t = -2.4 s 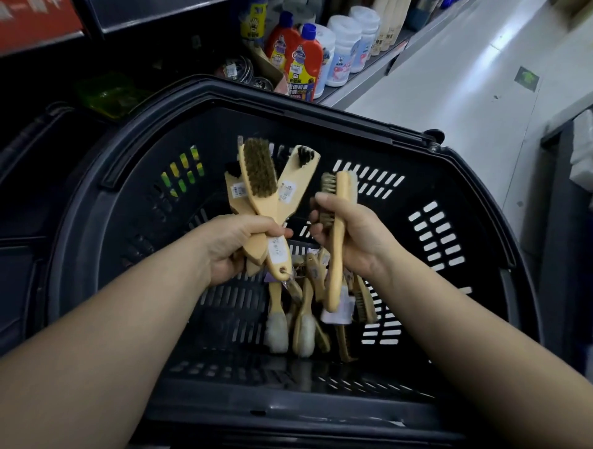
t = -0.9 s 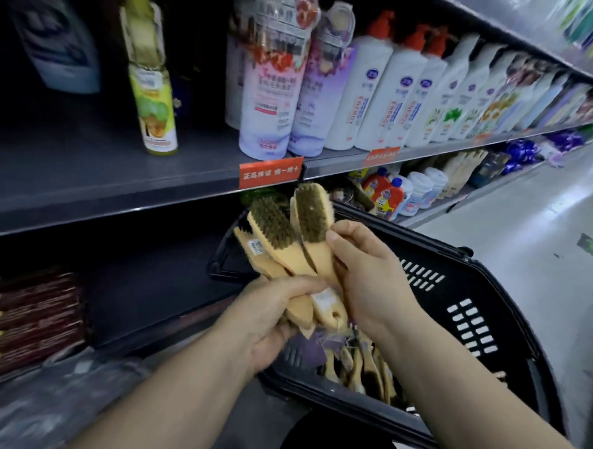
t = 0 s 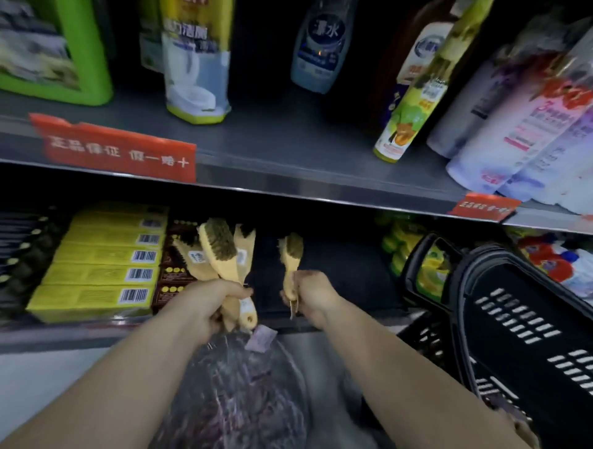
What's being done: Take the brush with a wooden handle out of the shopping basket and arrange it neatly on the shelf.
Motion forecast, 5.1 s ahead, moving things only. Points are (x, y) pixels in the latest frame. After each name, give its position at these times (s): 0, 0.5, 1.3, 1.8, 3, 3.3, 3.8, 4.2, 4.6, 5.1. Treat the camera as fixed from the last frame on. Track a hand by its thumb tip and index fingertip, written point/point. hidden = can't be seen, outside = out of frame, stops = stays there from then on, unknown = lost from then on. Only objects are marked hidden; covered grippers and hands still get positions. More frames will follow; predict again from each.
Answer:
oval wooden brush: (291, 268) (269, 278) (266, 274) (274, 276) (271, 286) stops
pointed wooden brush with black bristles: (243, 259) (281, 260) (294, 269) (266, 269) (298, 269) (283, 279) (282, 280) (298, 292) stops
oval wooden brush: (227, 268) (227, 259) (237, 262) (222, 263) (233, 267) (242, 268) (248, 272) (251, 272) (301, 268) (301, 276)
pointed wooden brush with black bristles: hidden hidden hidden hidden hidden (225, 256) (229, 261) (232, 259) (241, 260) (251, 264)
pointed wooden brush with black bristles: (199, 264) (200, 254) (211, 256) (197, 257) (203, 261) (211, 261) (215, 265) (218, 263) (225, 258) (234, 262)
left hand: (255, 295)/(245, 289) (240, 283)/(241, 274) (249, 288)/(252, 280) (237, 289)/(232, 280) (241, 290)/(234, 281) (250, 291)/(240, 281) (251, 292)/(242, 283) (253, 292)/(245, 280) (255, 274)/(248, 277) (261, 277)/(257, 277)
right hand: (292, 283)/(288, 283) (258, 294)/(259, 294) (242, 310)/(260, 293) (274, 304)/(274, 300) (289, 268)/(286, 269) (273, 278)/(278, 273) (274, 278)/(279, 270) (261, 258)/(256, 268) (295, 271)/(295, 274) (301, 282)/(294, 287)

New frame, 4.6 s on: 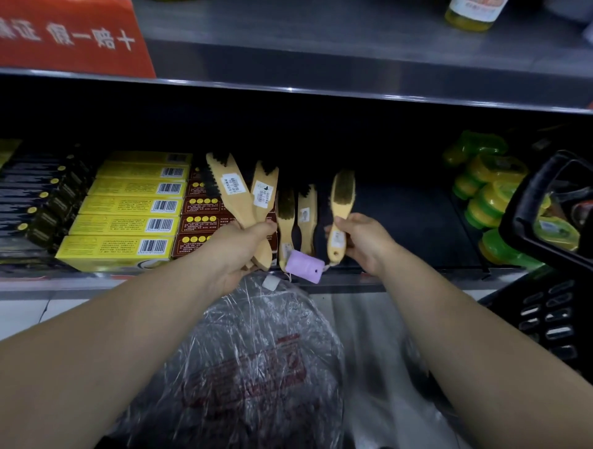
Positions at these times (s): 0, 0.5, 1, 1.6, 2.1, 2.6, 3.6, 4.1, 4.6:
oval wooden brush: (340, 215) (341, 225) (330, 228) (328, 223) stops
pointed wooden brush with black bristles: (261, 204) (276, 210) (276, 211) (284, 218) (369, 230) (349, 226) (352, 237) (353, 242) (353, 242)
pointed wooden brush with black bristles: (239, 202) (252, 206) (252, 208) (260, 217) (267, 220) (291, 226) (346, 209) (372, 228) (367, 250)
left hand: (278, 220)/(269, 224) (285, 224)/(283, 225) (285, 225)/(282, 224) (292, 239)/(287, 233) (276, 228)/(294, 243) (303, 248)/(305, 246) (335, 232)/(334, 220) (340, 273)/(343, 248) (409, 200)/(424, 196)
right hand: (333, 220)/(333, 224) (342, 233)/(333, 240) (326, 244)/(328, 239) (287, 211)/(284, 228) (364, 243)/(357, 241) (346, 233)/(353, 224) (344, 212)/(340, 209) (374, 246)/(378, 228) (421, 208)/(423, 190)

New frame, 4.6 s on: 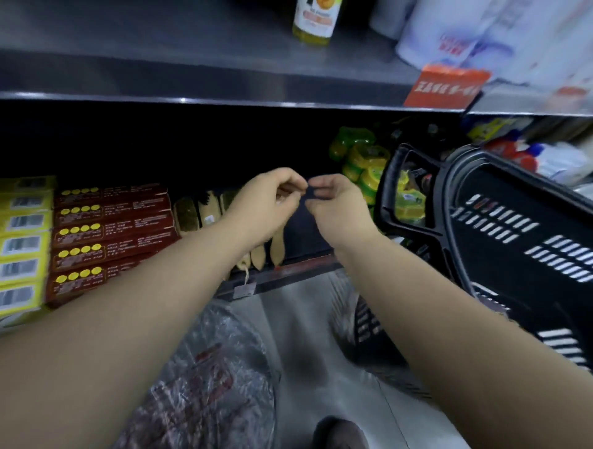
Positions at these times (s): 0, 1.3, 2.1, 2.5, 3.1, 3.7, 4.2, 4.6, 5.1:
oval wooden brush: hidden hidden (487, 253) (503, 266) (520, 247) (543, 268) (533, 259) (528, 242) (561, 261)
oval wooden brush: hidden hidden hidden hidden (579, 268) (518, 263) (511, 251) (507, 236) (538, 260)
oval wooden brush: hidden hidden hidden hidden hidden hidden (521, 353) (586, 257) outside
left hand: (298, 193)/(310, 188) (522, 336)/(492, 302) (498, 269)/(478, 259) (505, 277)/(507, 276) (530, 264)/(531, 257) (526, 298)/(515, 294) (518, 275)/(518, 281) (526, 246)/(519, 265) outside/(532, 295)
right hand: (309, 199)/(308, 182) (478, 336)/(464, 323) (495, 354)/(480, 345) (490, 381)/(473, 368) (570, 256)/(543, 267) (489, 347)/(476, 336) (514, 341)/(517, 333) (571, 284)/(556, 282) (553, 288)/(546, 303)

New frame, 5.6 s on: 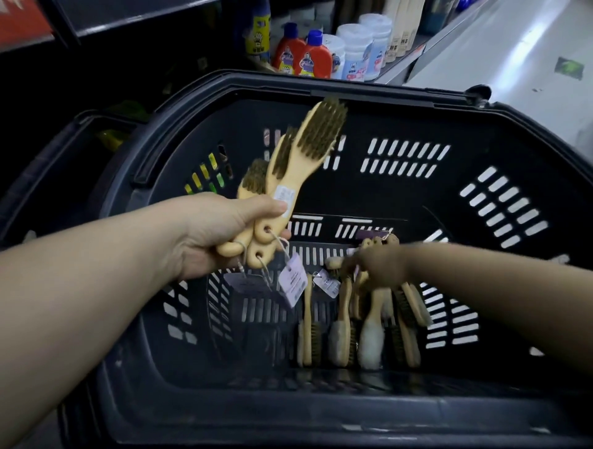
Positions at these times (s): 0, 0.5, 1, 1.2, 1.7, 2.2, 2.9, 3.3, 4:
oval wooden brush: (275, 181) (279, 171) outside outside outside outside outside outside outside
oval wooden brush: (248, 193) (254, 191) outside outside outside outside outside outside outside
oval wooden brush: (301, 167) (302, 165) (22, 22) outside outside outside outside (65, 233) (89, 243)
oval wooden brush: hidden (353, 256) (214, 166) outside outside (54, 237) (23, 262) stops
left hand: (288, 211)/(286, 227) (290, 209)/(293, 227) (19, 155)/(117, 171) unknown
right hand: (354, 291)/(338, 280) (360, 261)/(358, 255) (206, 156)/(155, 184) outside outside (59, 273)/(50, 263) outside (71, 244)/(60, 266) (102, 267)/(110, 258)

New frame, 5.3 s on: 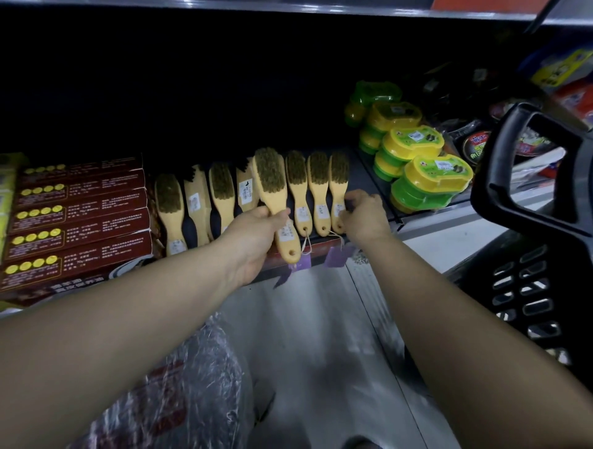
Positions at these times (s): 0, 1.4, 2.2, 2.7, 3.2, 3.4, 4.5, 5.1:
oval wooden brush: (276, 202) (361, 171) (426, 197) stops
oval wooden brush: hidden hidden hidden hidden (530, 434) (530, 434) (448, 405) outside
black plastic shopping basket: (537, 268) (537, 268) outside outside outside stops
left hand: (287, 211)/(296, 208) (330, 212)/(338, 208) outside outside/(524, 324) outside outside outside/(588, 271) outside
right hand: (348, 209)/(345, 199) (364, 170)/(369, 153) outside outside (555, 419)/(526, 380) (517, 396)/(514, 376) (473, 404)/(454, 369) outside

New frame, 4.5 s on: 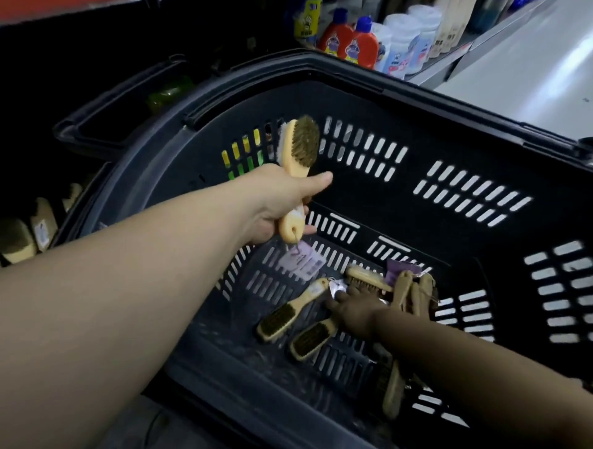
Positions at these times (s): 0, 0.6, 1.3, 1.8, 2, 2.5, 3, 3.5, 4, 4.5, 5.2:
oval wooden brush: (296, 176) (294, 168) (283, 160) (279, 160) (285, 166) (281, 166) (271, 152) (21, 101) outside outside outside
oval wooden brush: (322, 331) (350, 198) (307, 173) (303, 166) (310, 174) (305, 172) (297, 157) (11, 99) outside outside outside
oval wooden brush: (292, 309) (292, 309) (289, 319) (345, 181) (337, 181) (332, 184) (323, 161) outside outside outside outside
wooden brush with white and brown bristles: (369, 280) (369, 280) (369, 280) (369, 280) (369, 280) (362, 274) (351, 199) (160, 121) outside outside outside
left hand: (331, 184)/(314, 187) (300, 150)/(313, 180) (315, 184)/(309, 190) (319, 168)/(316, 189) (339, 179)/(331, 201) (324, 217)/(315, 201) (326, 199)/(314, 181) (139, 165)/(141, 127) outside outside outside
right hand: (337, 321)/(321, 300) (330, 218)/(328, 217) (301, 320)/(289, 297) (340, 181)/(319, 194) (329, 187)/(328, 193) (366, 285)/(369, 270) (359, 181)/(346, 177) (179, 98)/(135, 109) outside outside outside

